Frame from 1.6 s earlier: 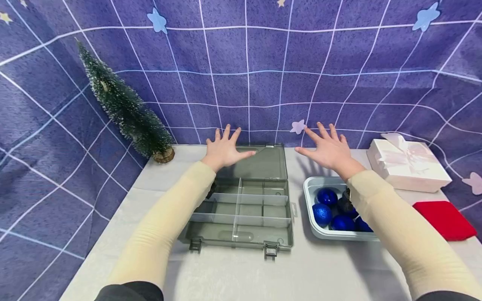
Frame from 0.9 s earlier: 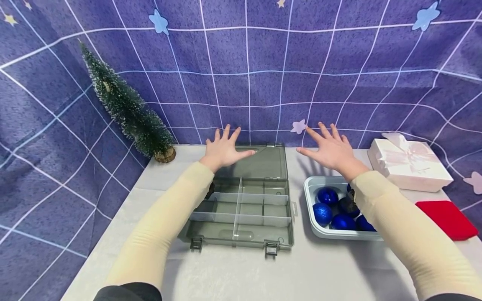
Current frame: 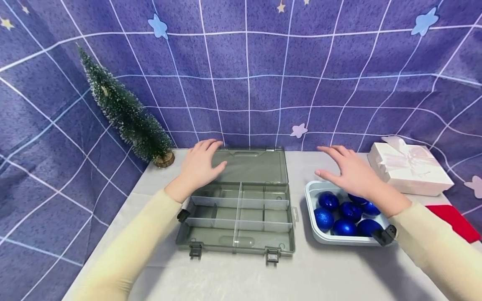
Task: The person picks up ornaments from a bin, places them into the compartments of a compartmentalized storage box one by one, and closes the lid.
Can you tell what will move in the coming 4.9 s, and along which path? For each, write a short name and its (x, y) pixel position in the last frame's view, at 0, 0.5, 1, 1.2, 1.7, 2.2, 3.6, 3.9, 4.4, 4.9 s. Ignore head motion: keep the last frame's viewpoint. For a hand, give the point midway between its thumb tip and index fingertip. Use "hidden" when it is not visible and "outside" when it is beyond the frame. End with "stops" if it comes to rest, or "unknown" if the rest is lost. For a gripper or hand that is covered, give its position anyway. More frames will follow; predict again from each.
shiny blue ball ornament: (359, 198) (359, 198) (359, 198) (359, 198) (359, 193) (352, 188) (251, 181) (234, 183) (223, 181) (220, 185)
left hand: (219, 152) (181, 168) (179, 193) (180, 197) (184, 202) stops
right hand: (312, 159) (344, 176) (353, 191) (354, 192) (355, 192) (349, 188) (245, 182) (228, 184) (216, 180) (213, 184)

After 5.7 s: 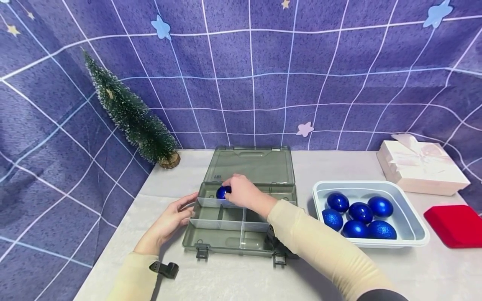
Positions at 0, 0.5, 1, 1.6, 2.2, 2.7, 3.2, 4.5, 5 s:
glittery blue ball ornament: (331, 220) (331, 220) (331, 220) (331, 220) (331, 220) (332, 220) (334, 222) (324, 197) (285, 182)
right hand: (218, 190) (222, 184) (230, 186) (289, 182) (321, 205) (323, 218) (325, 222) (318, 196) (281, 180)

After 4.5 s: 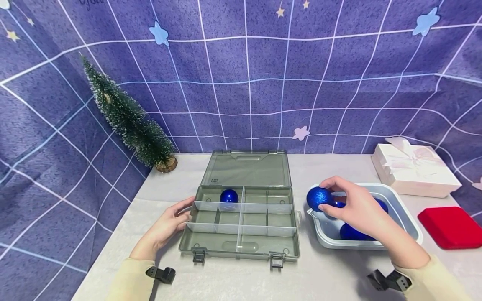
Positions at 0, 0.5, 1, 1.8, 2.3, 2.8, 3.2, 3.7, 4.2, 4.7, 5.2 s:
glittery blue ball ornament: (319, 199) (280, 185) (263, 186) (260, 195) (253, 198) stops
right hand: (314, 198) (277, 183) (259, 182) (258, 193) (260, 196) (264, 191) (284, 187) (323, 185) (334, 195) (330, 203) (327, 206)

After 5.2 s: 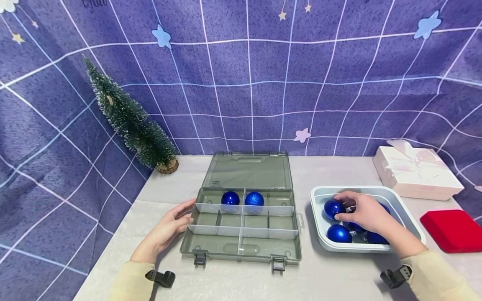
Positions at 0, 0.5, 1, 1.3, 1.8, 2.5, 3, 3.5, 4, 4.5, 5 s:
shiny blue ball ornament: (334, 209) (336, 200) (332, 195) (321, 191) (292, 183) (252, 186) (230, 195) (209, 208) (207, 213) (204, 214) (206, 217)
right hand: (328, 208) (332, 199) (328, 195) (318, 191) (288, 183) (248, 186) (224, 194) (203, 208) (201, 211) stops

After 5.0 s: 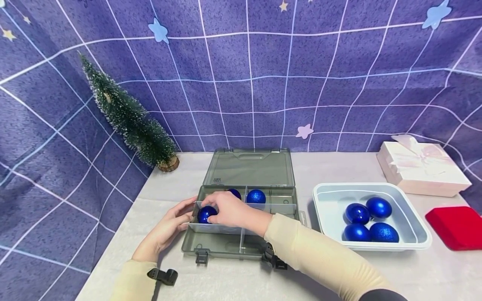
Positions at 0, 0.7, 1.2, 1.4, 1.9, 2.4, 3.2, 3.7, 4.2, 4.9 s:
shiny blue ball ornament: (357, 214) (357, 214) (357, 214) (357, 214) (357, 214) (357, 214) (350, 213) (350, 210) (349, 202) (320, 196)
right hand: (199, 213) (212, 204) (236, 201) (254, 200) (305, 196) (340, 198) (345, 211) (344, 209) (345, 200) (317, 194)

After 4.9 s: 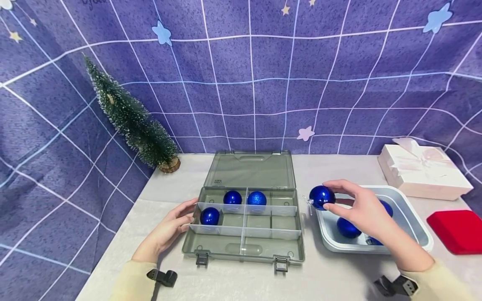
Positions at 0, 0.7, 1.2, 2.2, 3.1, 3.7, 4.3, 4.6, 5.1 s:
shiny blue ball ornament: (322, 197) (279, 198) (243, 205) (232, 214) (234, 217) stops
right hand: (318, 195) (275, 198) (238, 204) (225, 213) (227, 213) (236, 207) (273, 198) (293, 193) (322, 199)

